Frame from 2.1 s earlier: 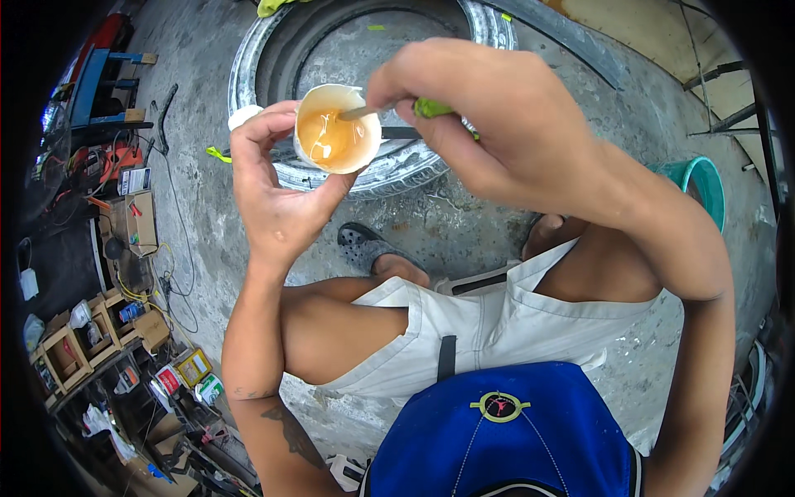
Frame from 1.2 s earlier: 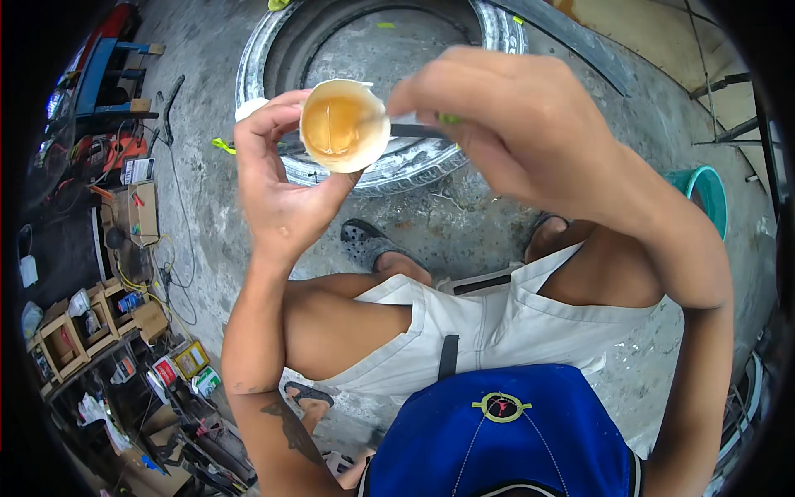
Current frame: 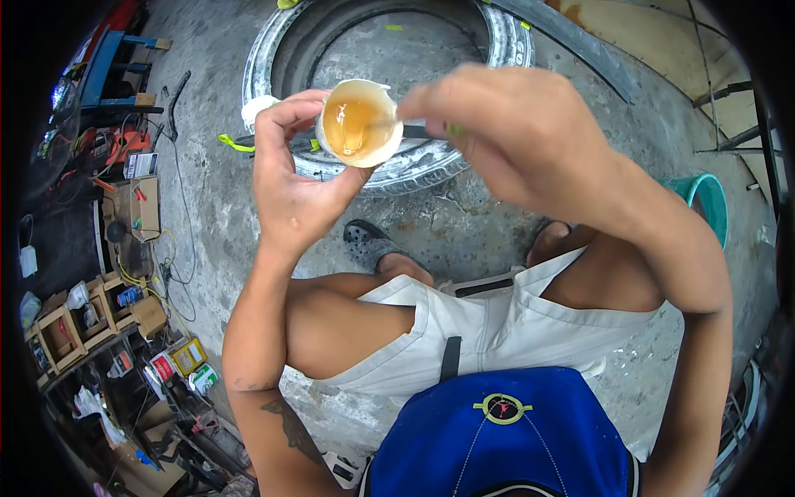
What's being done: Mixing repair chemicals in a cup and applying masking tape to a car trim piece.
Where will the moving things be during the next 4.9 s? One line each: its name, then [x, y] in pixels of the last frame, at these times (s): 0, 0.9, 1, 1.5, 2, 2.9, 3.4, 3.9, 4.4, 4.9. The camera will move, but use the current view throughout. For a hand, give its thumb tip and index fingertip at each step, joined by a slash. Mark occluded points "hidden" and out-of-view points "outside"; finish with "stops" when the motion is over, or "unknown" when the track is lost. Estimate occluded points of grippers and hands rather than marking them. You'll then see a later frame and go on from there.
white paper cup: [360, 123] [353, 117] [347, 110] [313, 99] [334, 108] [275, 95] [313, 120] [335, 109] [353, 79] [258, 122]
metal spatula with green-taped handle: [393, 122] [395, 111] [397, 131] [398, 128] [411, 105] [459, 67] hidden hidden hidden hidden
left hand: [374, 154]/[320, 104] [375, 153]/[315, 98] [376, 152]/[312, 94] [350, 135]/[290, 92] [371, 149]/[296, 96] [319, 121]/[242, 99] [342, 150]/[283, 105] [360, 143]/[310, 93] [372, 112]/[326, 67] [269, 151]/[220, 105]
right hand: [474, 126]/[414, 112] [474, 136]/[438, 125] [463, 161]/[430, 149] [477, 163]/[455, 151] [442, 112]/[423, 99] [503, 65]/[473, 52] unknown

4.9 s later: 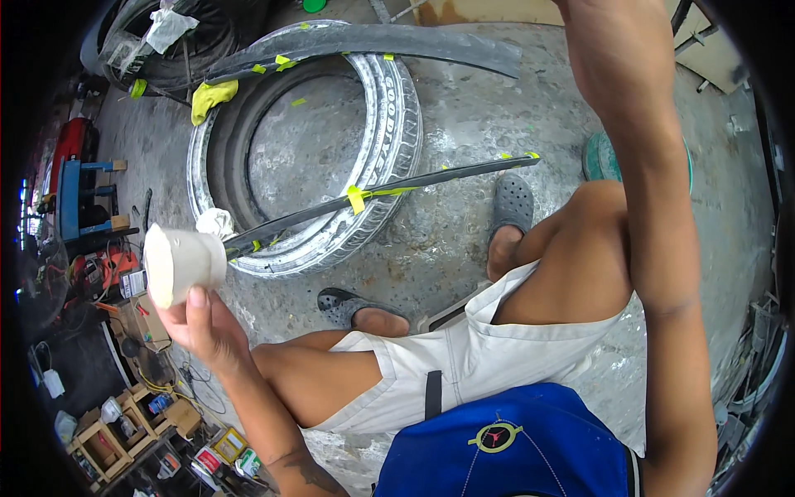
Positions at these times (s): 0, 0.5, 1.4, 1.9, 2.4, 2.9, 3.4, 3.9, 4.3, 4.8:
white paper cup: [184, 263] [197, 320] [187, 348] [185, 346] [175, 350] [177, 346] [175, 349] [175, 350] stops
left hand: [194, 286]/[158, 256] [208, 338]/[165, 312] [193, 362]/[162, 343] [189, 360]/[160, 340] [181, 360]/[156, 339] [175, 364]/[162, 343] [173, 367]/[173, 362] [172, 364]/[171, 359] [173, 371]/[171, 360] [176, 373]/[165, 356]

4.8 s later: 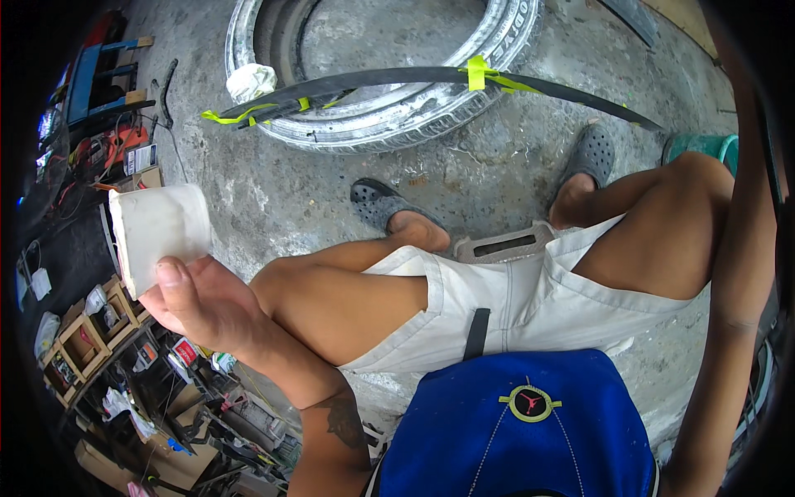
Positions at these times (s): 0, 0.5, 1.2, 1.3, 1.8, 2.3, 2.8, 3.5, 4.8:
white paper cup: [159, 234] [198, 193] [308, 36] outside hidden hidden hidden hidden hidden
left hand: [158, 261]/[146, 234] [276, 205]/[159, 198] [331, 70]/[252, 30] outside unknown

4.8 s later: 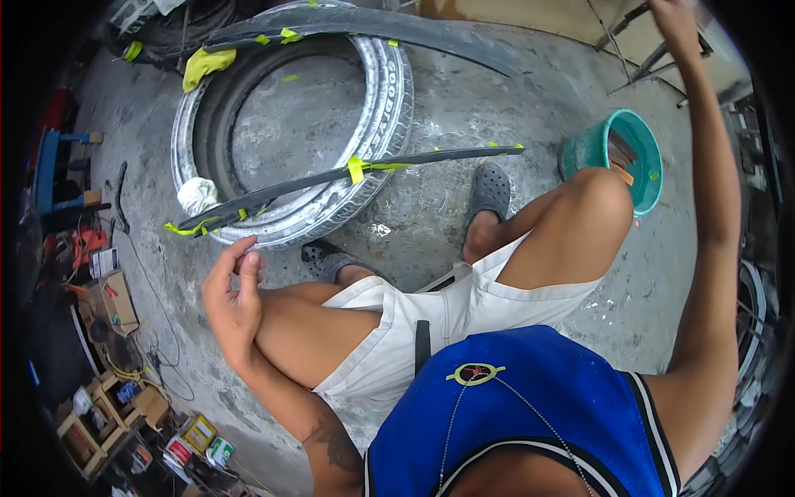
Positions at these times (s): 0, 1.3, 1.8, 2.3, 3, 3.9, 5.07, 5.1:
long black car trim with green tape tabs: [342, 173] [342, 173] [342, 173] [342, 173] [342, 173] [322, 172] [317, 132] [318, 132]
left hand: [255, 246]/[256, 234] [310, 175]/[290, 180] [265, 194]/[248, 195] [298, 182]/[273, 192] [291, 182]/[272, 184] [270, 204]/[272, 202] [246, 315]/[236, 302] [246, 313]/[236, 301]
right hand: outside/[638, 6] [454, 121]/[461, 106] [455, 125]/[450, 113] [461, 138]/[456, 120] [470, 141]/[464, 127] [472, 140]/[466, 117] [454, 70]/[469, 66] [455, 70]/[470, 66]

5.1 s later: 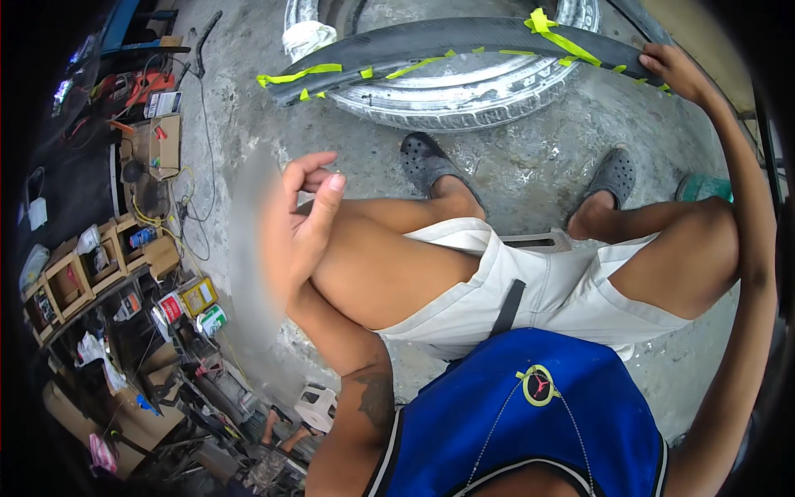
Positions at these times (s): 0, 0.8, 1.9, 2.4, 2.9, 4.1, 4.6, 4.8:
long black car trim with green tape tabs: [470, 35] [478, 39] [742, 151] [777, 213] hidden [729, 93] hidden hidden
left hand: [340, 174]/[328, 156] [342, 173]/[333, 153] [389, 126]/[376, 101] [492, 82]/[480, 69] [476, 35]/[457, 17] outside outside outside
right hand: [640, 53]/[651, 58] [642, 63]/[647, 60] [663, 77]/[660, 57] [676, 154]/[681, 124] [662, 127]/[666, 108] [680, 111]/[681, 87] [720, 110]/[733, 105] [714, 110]/[723, 104]

